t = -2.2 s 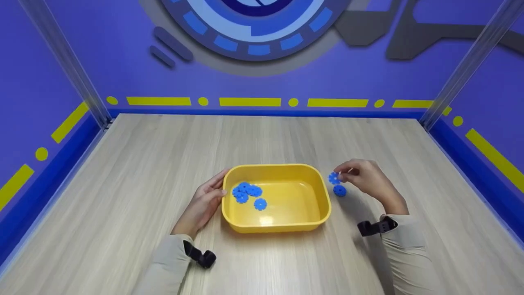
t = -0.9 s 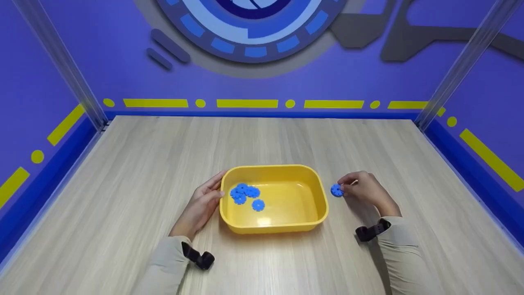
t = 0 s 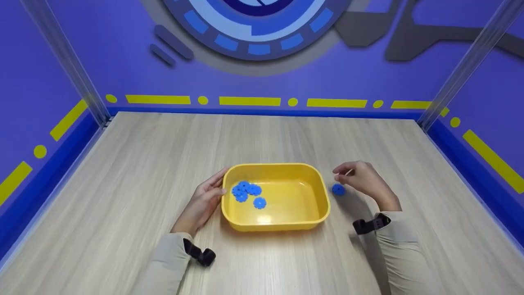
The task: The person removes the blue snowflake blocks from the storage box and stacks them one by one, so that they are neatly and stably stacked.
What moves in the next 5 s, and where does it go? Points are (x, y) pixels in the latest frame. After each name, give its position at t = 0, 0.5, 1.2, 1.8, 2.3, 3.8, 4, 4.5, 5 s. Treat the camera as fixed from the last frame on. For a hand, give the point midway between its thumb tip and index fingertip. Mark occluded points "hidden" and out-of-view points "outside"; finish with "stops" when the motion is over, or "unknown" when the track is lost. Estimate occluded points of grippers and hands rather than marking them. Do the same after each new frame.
blue snowflake block: (260, 202) (260, 202) (260, 202) (260, 202) (259, 202) (271, 190) (277, 186) (296, 179) (317, 175)
right hand: (338, 179) (323, 171) (288, 177) (264, 193) (260, 204) (275, 190) (280, 187) (300, 180) (321, 176)

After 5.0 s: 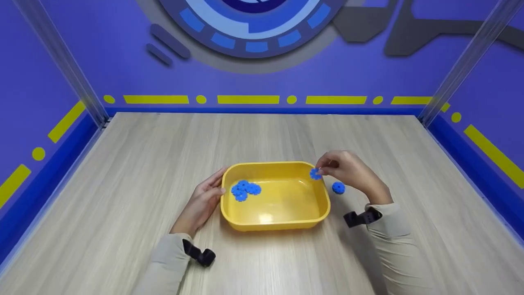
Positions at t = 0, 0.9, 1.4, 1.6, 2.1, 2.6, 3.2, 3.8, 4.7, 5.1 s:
blue snowflake block: (316, 174) (337, 182) (338, 186) stops
right hand: (321, 174) (342, 183) (344, 186) (344, 186) (345, 184) (345, 185) (344, 180) (321, 169) (263, 180) (255, 187)

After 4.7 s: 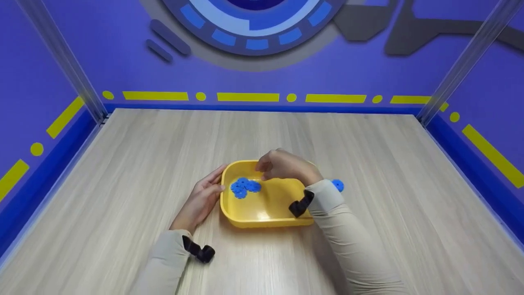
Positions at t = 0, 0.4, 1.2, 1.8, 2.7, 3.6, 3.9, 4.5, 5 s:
blue snowflake block: (253, 186) (253, 186) (252, 191) (254, 195) (258, 192) (280, 179) (291, 177) (315, 176) (329, 177)
right hand: (263, 178) (254, 184) (255, 195) (256, 196) (262, 191) (283, 179) (294, 176) (319, 175) (335, 177)

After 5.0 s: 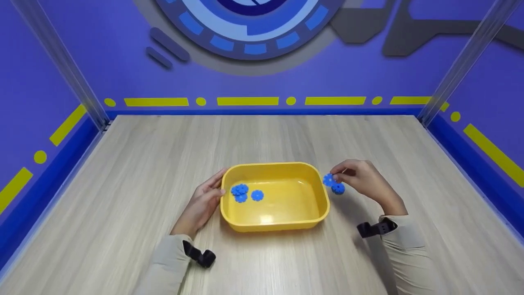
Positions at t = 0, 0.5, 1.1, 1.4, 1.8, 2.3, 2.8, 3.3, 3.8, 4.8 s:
blue snowflake block: (329, 179) (338, 183) (338, 185) stops
right hand: (336, 179) (344, 183) (345, 185) (346, 185) (346, 183) (340, 176) (319, 171) (293, 177) (272, 186) (259, 199)

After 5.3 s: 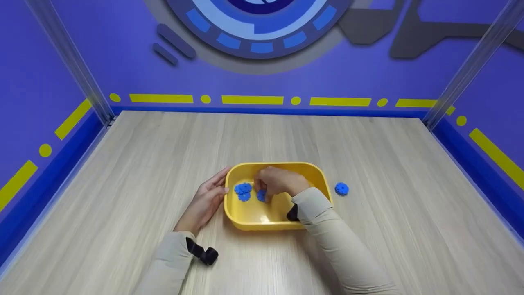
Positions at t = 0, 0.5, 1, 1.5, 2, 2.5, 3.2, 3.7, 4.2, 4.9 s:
blue snowflake block: (262, 196) (268, 194) (276, 187) (290, 180) (308, 177) (327, 177) (340, 182) (342, 185) stops
right hand: (266, 199) (270, 196) (279, 188) (294, 180) (311, 177) (331, 178) (344, 182) (348, 184) stops

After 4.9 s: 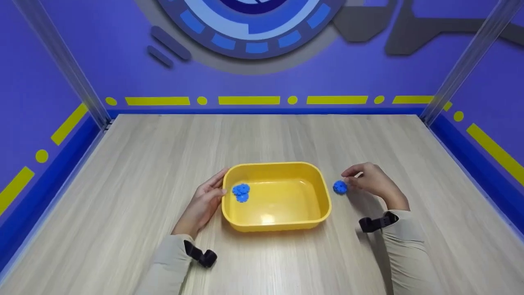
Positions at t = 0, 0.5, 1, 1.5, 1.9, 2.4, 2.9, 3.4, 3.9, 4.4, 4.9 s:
blue snowflake block: (244, 188) (244, 188) (244, 188) (244, 188) (244, 188) (244, 188) (243, 189) (245, 194) (253, 197) (260, 196) (268, 189)
right hand: (347, 182) (338, 175) (317, 170) (290, 171) (267, 178) (251, 186) (246, 192) (250, 197) (257, 199) (263, 197) (269, 189)

